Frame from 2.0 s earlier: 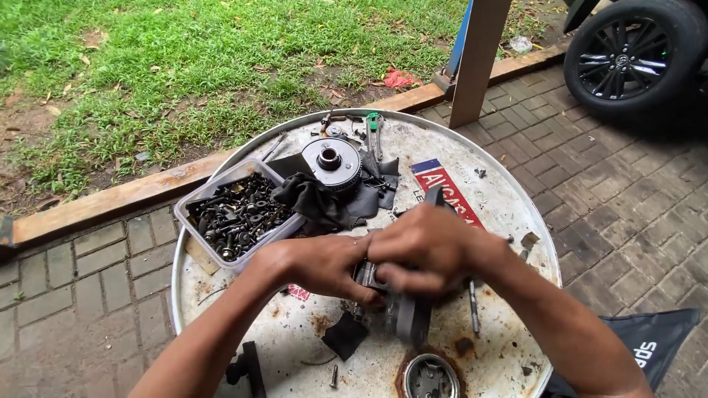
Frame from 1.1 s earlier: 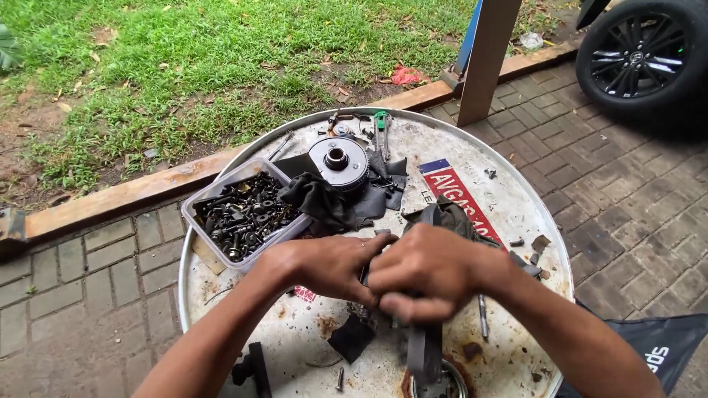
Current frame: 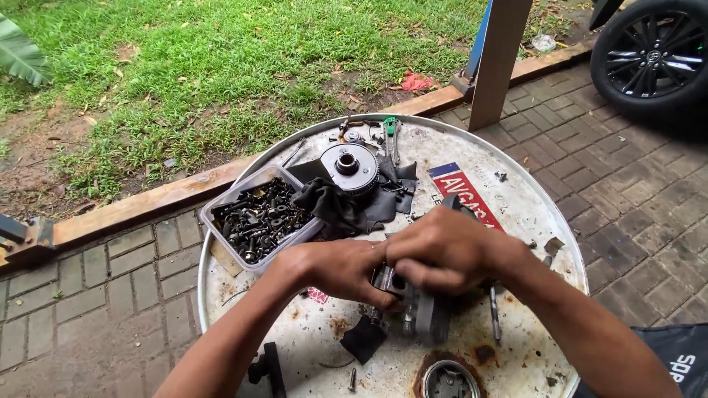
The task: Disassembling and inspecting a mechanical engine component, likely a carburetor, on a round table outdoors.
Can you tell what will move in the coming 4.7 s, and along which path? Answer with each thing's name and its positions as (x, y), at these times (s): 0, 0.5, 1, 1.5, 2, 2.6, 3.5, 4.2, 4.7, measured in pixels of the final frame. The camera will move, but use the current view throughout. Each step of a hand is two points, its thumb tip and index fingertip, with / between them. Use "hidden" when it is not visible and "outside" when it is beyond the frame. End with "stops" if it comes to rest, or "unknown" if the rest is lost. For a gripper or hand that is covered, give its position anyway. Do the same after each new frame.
long dark gray sharpening stone: (440, 274) (442, 277) (440, 276) (441, 281) (441, 273) (447, 261) (444, 270) stops
left hand: (394, 311)/(407, 266) (409, 313)/(404, 259) (406, 310)/(403, 261) (407, 310)/(402, 265) (406, 314)/(397, 267) (402, 309)/(402, 257) (407, 311)/(402, 256) (401, 310)/(400, 253) (407, 310)/(398, 261)
right hand: (404, 270)/(420, 275) (403, 272)/(402, 279) (399, 272)/(396, 277) (400, 274)/(392, 279) (401, 270)/(387, 271) (406, 255)/(398, 260) (398, 266)/(387, 271) (403, 262)/(398, 268) (401, 264)/(391, 269)

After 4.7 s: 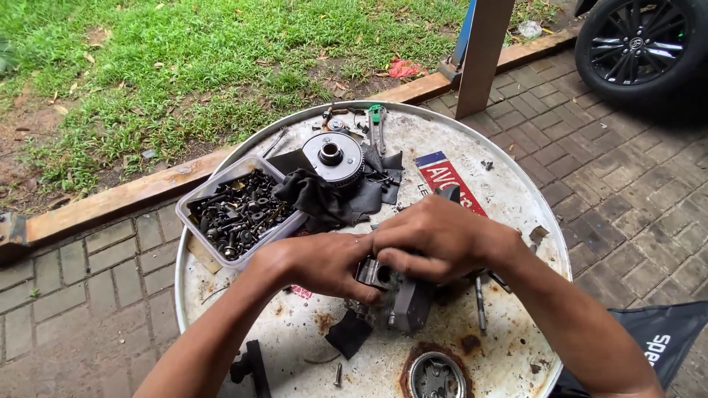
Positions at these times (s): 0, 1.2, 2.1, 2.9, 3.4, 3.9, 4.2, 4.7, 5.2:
long dark gray sharpening stone: (428, 262) (422, 284) (428, 260) (425, 280) (424, 282) (422, 286) (426, 270) (424, 284) (424, 283)
right hand: (385, 256)/(376, 261) (380, 301)/(380, 292) (388, 254)/(372, 258) (384, 286)/(378, 286) (381, 288)/(376, 288) (379, 302)/(374, 296) (381, 270)/(371, 272) (381, 300)/(365, 292) (377, 295)/(364, 288)

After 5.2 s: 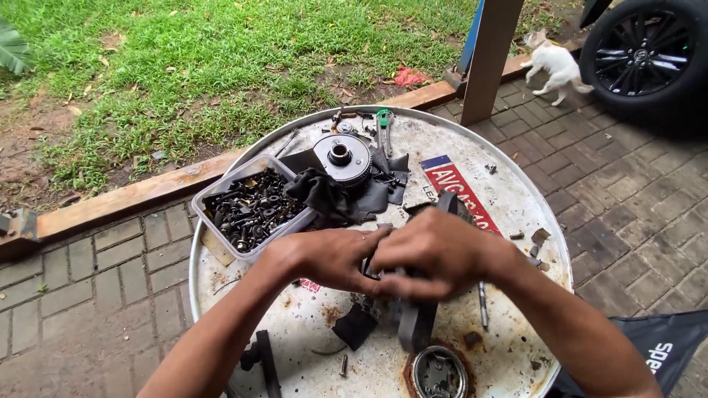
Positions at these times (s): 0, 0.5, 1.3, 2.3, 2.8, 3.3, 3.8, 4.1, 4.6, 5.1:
long dark gray sharpening stone: (428, 276) (426, 291) (432, 261) (432, 258) (427, 257) (430, 251) (428, 273) (435, 250) (434, 256) (434, 260)
left hand: (392, 289)/(387, 241) (380, 293)/(388, 235) (394, 293)/(387, 238) (394, 294)/(382, 248) (397, 295)/(383, 246) (394, 293)/(385, 236) (391, 289)/(382, 242) (395, 296)/(391, 238) (401, 301)/(393, 236) (394, 296)/(388, 232)
right hand: (384, 286)/(371, 280) (381, 312)/(371, 303) (392, 255)/(376, 257) (393, 244)/(382, 248) (384, 229)/(397, 247) (384, 224)/(391, 234) (384, 275)/(372, 270) (396, 243)/(382, 245) (391, 256)/(384, 256) (393, 259)/(382, 261)

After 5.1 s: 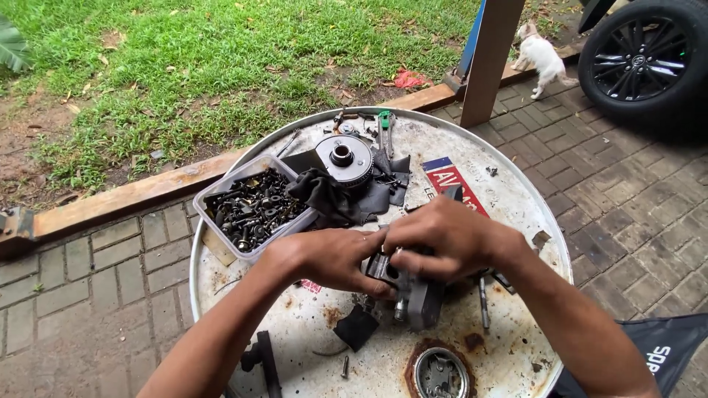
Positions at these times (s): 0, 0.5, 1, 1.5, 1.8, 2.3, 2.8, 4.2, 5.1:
long dark gray sharpening stone: (436, 261) (435, 271) (442, 285) (441, 277) (448, 247) (447, 244) (445, 247) (442, 264) (443, 256)
left hand: (395, 296)/(390, 233) (398, 295)/(386, 240) (388, 291)/(392, 231) (395, 291)/(390, 235) (399, 296)/(394, 236) (398, 298)/(393, 236) (401, 299)/(394, 231) (400, 296)/(389, 243) (401, 295)/(381, 259)
right hand: (395, 260)/(384, 261) (392, 274)/(380, 273) (395, 292)/(373, 287) (394, 282)/(378, 278) (407, 231)/(391, 234) (405, 228)/(396, 237) (404, 238)/(390, 243) (394, 247)/(390, 259) (402, 240)/(395, 249)

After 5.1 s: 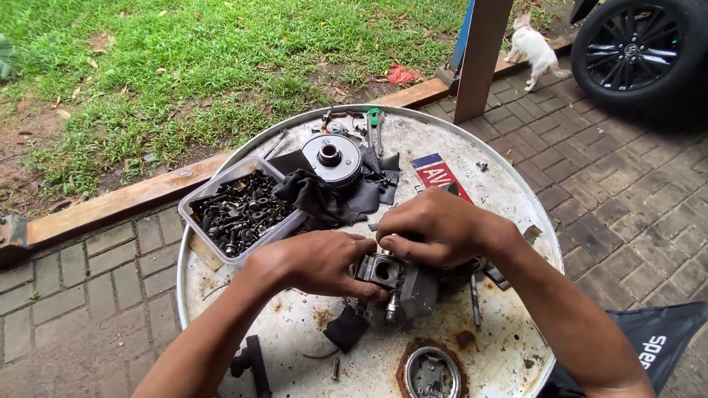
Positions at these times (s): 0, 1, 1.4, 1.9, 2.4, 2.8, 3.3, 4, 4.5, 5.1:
long dark gray sharpening stone: (430, 254) (431, 258) (431, 257) (430, 266) (430, 274) (431, 276) (431, 281) (426, 275) (428, 257) (423, 281)
left hand: (388, 296)/(370, 259) (391, 299)/(381, 240) (395, 298)/(382, 247) (387, 297)/(379, 239) (384, 294)/(371, 246) (385, 290)/(380, 237) (385, 291)/(381, 235) (390, 292)/(379, 238) stops
right hand: (388, 240)/(382, 248) (383, 250)/(370, 256) (386, 248)/(375, 252) (382, 263)/(385, 268) (383, 276)/(378, 278) (382, 287)/(377, 281) (382, 288)/(369, 288) (381, 284)/(367, 281) (383, 256)/(373, 249) (376, 292)/(363, 283)

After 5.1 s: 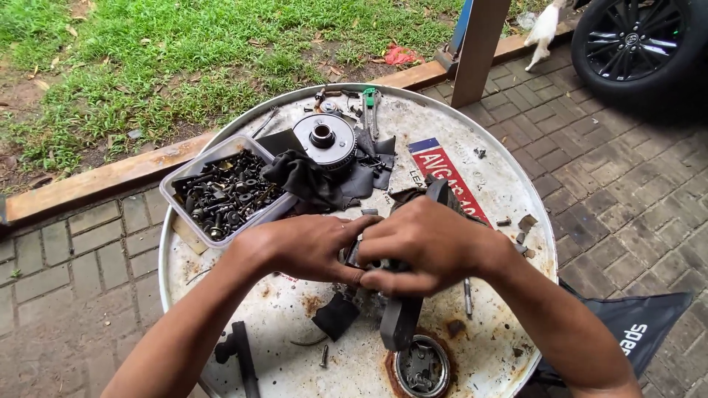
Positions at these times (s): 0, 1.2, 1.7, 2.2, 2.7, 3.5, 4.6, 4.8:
long dark gray sharpening stone: (416, 268) (420, 244) (417, 258) (414, 274) (412, 272) (426, 237) (427, 239) (418, 278)
right hand: (367, 278)/(353, 269) (377, 240)/(366, 238) (374, 262)/(360, 255) (369, 296)/(357, 275) (368, 293)/(356, 275) (384, 258)/(380, 235) (382, 254)/(382, 235) (369, 312)/(377, 286)

